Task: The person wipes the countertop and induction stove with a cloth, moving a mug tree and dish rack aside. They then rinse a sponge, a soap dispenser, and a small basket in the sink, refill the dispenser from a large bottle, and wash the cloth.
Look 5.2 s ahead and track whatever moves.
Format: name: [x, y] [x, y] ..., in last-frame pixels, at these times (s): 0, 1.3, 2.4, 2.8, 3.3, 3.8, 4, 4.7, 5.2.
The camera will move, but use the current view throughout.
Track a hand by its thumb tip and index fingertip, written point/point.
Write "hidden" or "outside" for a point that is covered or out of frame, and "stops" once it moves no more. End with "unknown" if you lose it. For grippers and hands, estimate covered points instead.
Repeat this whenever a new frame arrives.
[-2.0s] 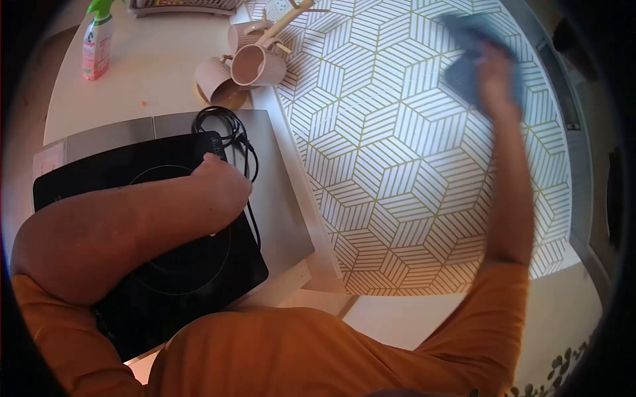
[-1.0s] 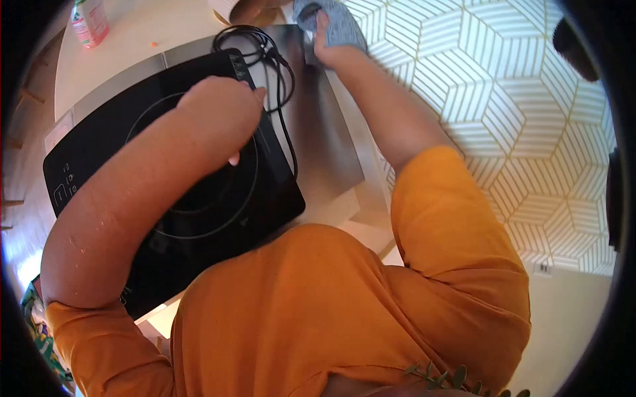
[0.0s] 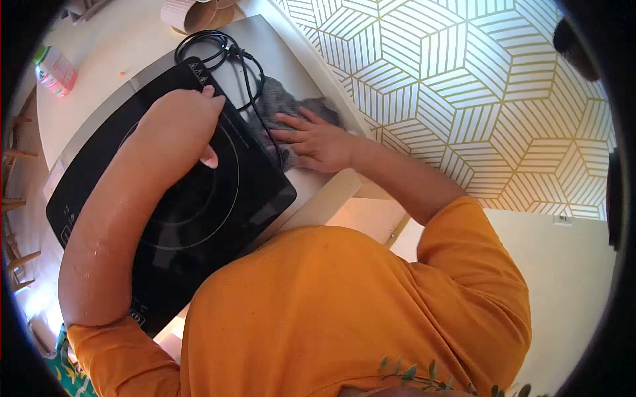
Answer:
gray cleaning cloth: [290, 114] [354, 136] [335, 131] [353, 131] [301, 143] [164, 256] [255, 134] [139, 204] [246, 95]
black induction stove: [174, 189] [174, 189] [166, 183] [197, 153] [195, 158] [195, 147] [184, 165] [193, 159] [192, 163]
left hand: [201, 160]/[219, 97] [200, 165]/[215, 107] [144, 320]/[117, 299] [167, 286]/[130, 262] [199, 299]/[137, 258] [196, 294]/[157, 256] [197, 300]/[140, 260] [203, 293]/[145, 254] [201, 284]/[147, 252]
right hand: [296, 159]/[281, 144] [358, 157]/[353, 147] [343, 119]/[337, 120] [366, 118]/[358, 118] [284, 140]/[287, 103] [166, 288]/[135, 275] [248, 158]/[233, 124] [117, 239]/[96, 236] [197, 71]/[193, 43]

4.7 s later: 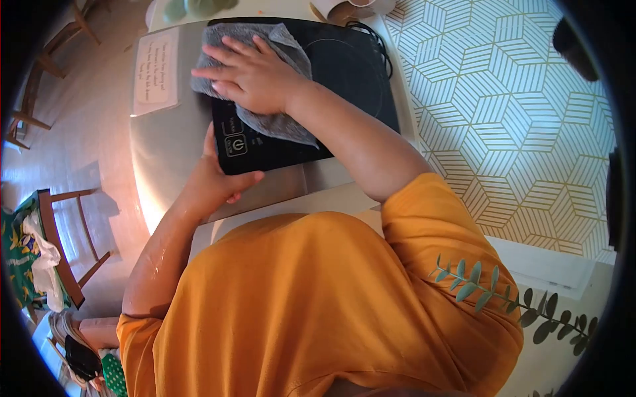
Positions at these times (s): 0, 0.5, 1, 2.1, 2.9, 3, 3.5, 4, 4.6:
gray cleaning cloth: [263, 79] [362, 77] [383, 133] [309, 223] [377, 246] [381, 262] [394, 175] [186, 250] [363, 166]
black induction stove: [303, 91] [299, 95] [304, 105] [310, 116] [303, 108] stops
left hand: [261, 181]/[220, 125] [261, 176]/[226, 123] [266, 175]/[239, 137] [266, 181]/[239, 144] [148, 219]/[137, 205] [149, 215]/[138, 202] [150, 216]/[145, 214] [159, 225]/[143, 233] [159, 233]/[147, 231]
right hand: [216, 90]/[197, 74] [345, 40]/[348, 24] [389, 103]/[396, 93] [336, 220]/[324, 210] [379, 240]/[375, 238] [385, 250]/[378, 246] [373, 183]/[391, 172] [185, 279]/[174, 267] [364, 154]/[380, 145]

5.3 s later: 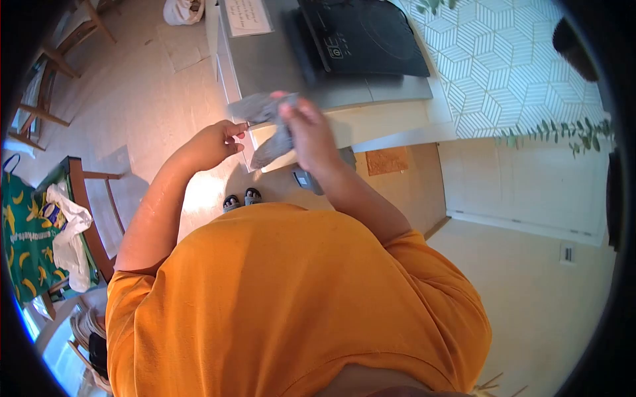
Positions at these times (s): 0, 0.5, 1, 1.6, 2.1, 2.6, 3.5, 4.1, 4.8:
gray cleaning cloth: [266, 121] [289, 86] [275, 45] [246, 54] [244, 100] [258, 61] outside outside [338, 1]
left hand: [238, 146]/[244, 134] [244, 136]/[239, 137] [247, 130]/[243, 137] [247, 139]/[252, 139] [183, 88]/[196, 80] [188, 50]/[201, 39] [218, 17]/[237, 18] outside outside
right hand: [282, 110]/[275, 101] [278, 92]/[305, 72] [277, 37]/[291, 25] [233, 70]/[242, 44] [244, 132]/[247, 99] [265, 67]/[298, 48] [262, 10]/[275, 4] outside outside/[341, 5]

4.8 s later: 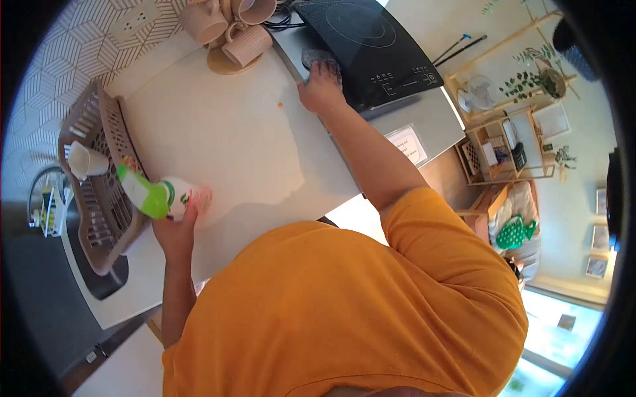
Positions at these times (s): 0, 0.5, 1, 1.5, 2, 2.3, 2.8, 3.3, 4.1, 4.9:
gray cleaning cloth: [320, 66] [295, 37] [314, 142] [292, 109] [300, 123] [305, 121] [260, 43] [197, 48] [179, 30] [248, 27]
spray bottle with green nozzle: [173, 198] [158, 210] [150, 212] stops
wooden mug tree with mugs: [234, 30] [234, 30] [234, 30] [234, 30] [234, 26] [226, 33] [137, 79] [106, 115] [108, 135] [122, 111]
left hand: [193, 206]/[171, 188] [175, 215]/[163, 204] [158, 245]/[133, 244] [120, 51]/[123, 14] outside outside [91, 5]/[95, 2] unknown
right hand: [299, 84]/[319, 62] [285, 54]/[288, 34] [320, 179]/[317, 150] [277, 123]/[295, 100] [304, 152]/[301, 131] [298, 154]/[308, 129] [251, 62]/[261, 50] [195, 64]/[194, 66] [177, 39]/[178, 34] [232, 41]/[240, 31]

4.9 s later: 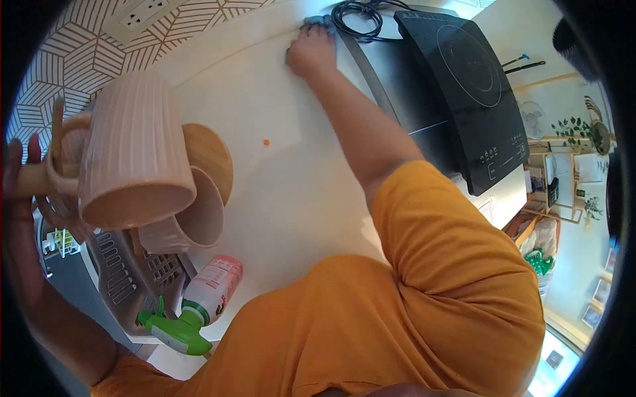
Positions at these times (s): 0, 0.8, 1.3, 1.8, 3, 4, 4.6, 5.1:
gray cleaning cloth: [318, 26] [326, 31] [344, 84] [360, 143] [229, 259] [401, 213] [316, 306] [382, 213]
spray bottle with green nozzle: [205, 297] [205, 297] [205, 297] [205, 297] [202, 291] [335, 189] [317, 198] [317, 198]
wooden mug tree with mugs: [139, 179] [227, 42] [264, 67] [298, 94] stops
right hand: [295, 42]/[305, 28] [305, 58]/[303, 40] unknown

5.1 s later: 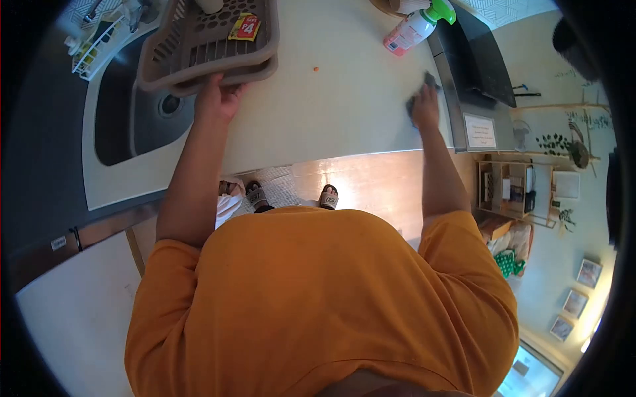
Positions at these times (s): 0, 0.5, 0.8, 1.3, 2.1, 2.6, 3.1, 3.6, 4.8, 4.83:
gray cleaning cloth: [421, 96] [381, 69] [341, 49] [203, 98] [218, 134] [218, 134] [218, 134] [218, 134] outside outside
taupe plastic dish rack: [211, 38] [143, 66] [120, 97] [126, 118] [170, 96] [169, 90] [167, 83] [127, 86] [108, 45] [110, 42]
small yellow and red packet: [244, 28] [244, 28] [244, 28] [244, 28] [206, 129] [418, 159] [416, 215] hidden hidden hidden
left hand: [221, 72]/[224, 69] [133, 135]/[144, 126] [111, 162]/[125, 151] [117, 183]/[130, 170] [131, 173]/[146, 161] [124, 170]/[140, 158] [97, 168]/[115, 151] [78, 207]/[92, 183] [81, 194]/[97, 165] [81, 193]/[97, 164]
right hand: [414, 94]/[423, 84] [197, 106]/[193, 92] [351, 81]/[344, 55] [213, 118]/[207, 99] [207, 131]/[193, 114] [414, 170]/[410, 160] [419, 216]/[417, 214] [244, 111]/[240, 90] outside outside

